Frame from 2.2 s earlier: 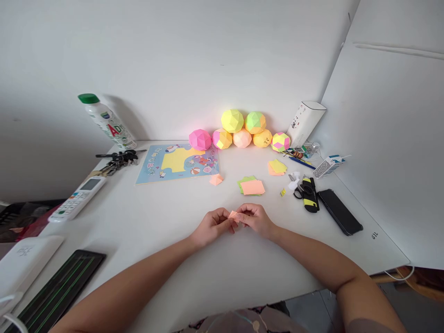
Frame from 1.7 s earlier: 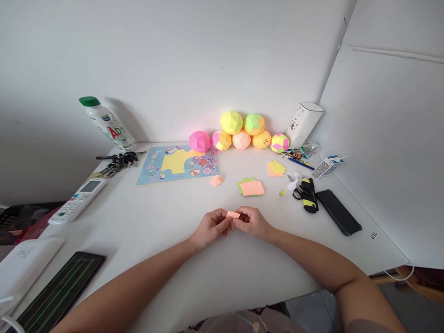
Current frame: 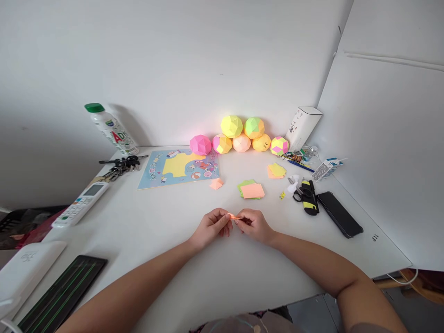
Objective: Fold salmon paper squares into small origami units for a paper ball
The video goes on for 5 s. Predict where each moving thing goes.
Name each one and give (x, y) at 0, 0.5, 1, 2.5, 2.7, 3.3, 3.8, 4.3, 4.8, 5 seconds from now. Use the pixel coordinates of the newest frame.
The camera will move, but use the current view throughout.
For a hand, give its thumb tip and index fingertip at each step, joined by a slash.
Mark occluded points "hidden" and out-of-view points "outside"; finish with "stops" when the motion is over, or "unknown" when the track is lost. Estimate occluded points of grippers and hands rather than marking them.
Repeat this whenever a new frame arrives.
left hand: (231, 214)/(230, 221) (230, 216)/(233, 215) (231, 219)/(236, 212) (236, 225)/(240, 217) (235, 225)/(239, 218) (235, 225)/(240, 219) (232, 222)/(240, 217) (235, 222)/(234, 221) (233, 220)/(230, 223) (231, 217)/(232, 221)
right hand: (236, 221)/(237, 226) (238, 223)/(234, 227) (238, 221)/(235, 225) (239, 228)/(240, 227) (240, 227)/(239, 226) (240, 228)/(245, 229) (239, 229)/(243, 228) (238, 219)/(242, 230) (238, 226)/(232, 226) (239, 225)/(229, 218)

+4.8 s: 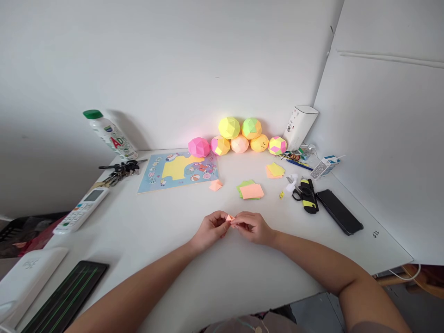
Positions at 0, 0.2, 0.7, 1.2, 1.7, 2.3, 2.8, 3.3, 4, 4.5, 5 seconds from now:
left hand: (233, 220)/(229, 224) (230, 218)/(232, 221) (231, 217)/(230, 223) (232, 220)/(228, 232) (233, 223)/(228, 234) (233, 224)/(228, 232) (233, 222)/(230, 228) (233, 224)/(226, 229) (228, 221)/(225, 226) (225, 212)/(231, 217) (227, 212)/(230, 214)
right hand: (238, 226)/(232, 227) (239, 226)/(229, 219) (237, 224)/(230, 226) (237, 222)/(235, 223) (235, 222)/(239, 222) (237, 220)/(242, 225) (235, 223)/(239, 225) (239, 223)/(243, 224) (241, 221)/(236, 211) (239, 218)/(235, 226) (238, 216)/(236, 218)

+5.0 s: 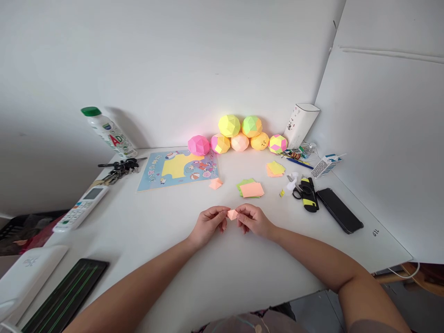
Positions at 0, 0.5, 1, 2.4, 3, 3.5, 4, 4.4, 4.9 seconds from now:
salmon folded paper unit: (232, 215) (232, 212) (219, 191) (214, 188) stops
left hand: (227, 211)/(230, 212) (226, 210)/(228, 212) (233, 227)/(230, 227) (230, 216)/(225, 221) (231, 215)/(224, 220) (234, 218)/(226, 223) stops
right hand: (238, 215)/(236, 217) (240, 211)/(236, 212) (225, 192)/(223, 190) (225, 198)/(226, 199) (232, 215)/(230, 217) (234, 220)/(236, 221) (234, 218)/(235, 220) (236, 222)/(236, 222) (237, 222)/(237, 221)

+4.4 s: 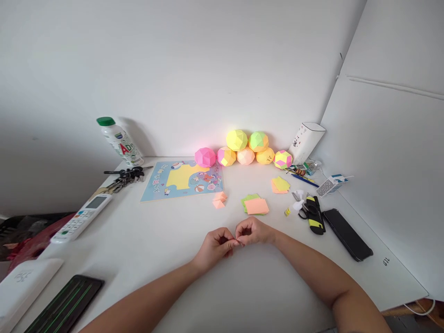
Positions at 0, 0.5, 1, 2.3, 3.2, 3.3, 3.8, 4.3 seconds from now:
salmon paper square: (257, 206) (257, 206) (257, 206) (251, 208) (234, 232) (234, 233) (237, 231) (236, 235)
left hand: (239, 241)/(230, 246) (238, 242)/(231, 247) (237, 241)/(230, 247) (238, 241)/(230, 249) (232, 232)/(235, 241) (234, 231)/(235, 242) (236, 238)/(236, 234) (238, 239)/(238, 236)
right hand: (239, 243)/(240, 243) (240, 244)/(241, 242) (239, 239)/(239, 240) (257, 212)/(251, 215) (239, 238)/(235, 240) (239, 242)/(236, 238) (242, 238)/(239, 242) (241, 236)/(241, 234)

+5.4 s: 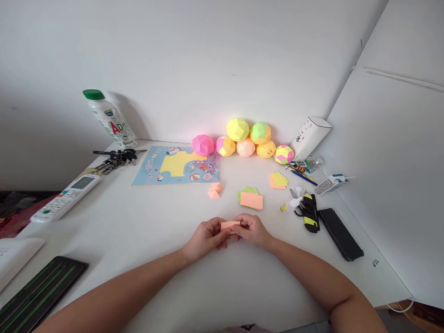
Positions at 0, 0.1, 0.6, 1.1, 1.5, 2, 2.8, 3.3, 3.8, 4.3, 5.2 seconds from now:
left hand: (231, 230)/(231, 230) (231, 229)/(230, 231) (230, 229)/(230, 230) (232, 230)/(230, 232) (231, 230)/(230, 232) (232, 230)/(229, 232) (233, 231)/(229, 233) (232, 231)/(228, 233) (233, 234)/(230, 243) (237, 235)/(228, 239) (235, 233)/(226, 238)
right hand: (233, 227)/(233, 228) (233, 227)/(233, 228) (233, 226)/(232, 229) (234, 227)/(233, 229) (234, 227)/(234, 229) (233, 227)/(234, 230) (233, 227)/(234, 230) (234, 228)/(233, 230) (234, 229)/(235, 233) (233, 240)/(229, 224) (235, 235)/(234, 228)

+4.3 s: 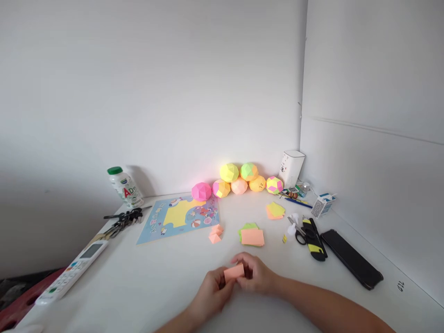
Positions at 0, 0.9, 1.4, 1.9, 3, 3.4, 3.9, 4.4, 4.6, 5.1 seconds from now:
left hand: (240, 280)/(232, 289) (237, 277)/(230, 287) (235, 275)/(227, 285) (235, 274)/(226, 285) (232, 272)/(231, 273) (233, 273)/(231, 273) (231, 268)/(232, 272) (234, 271)/(235, 283) (231, 267)/(230, 284) (228, 264)/(227, 280)

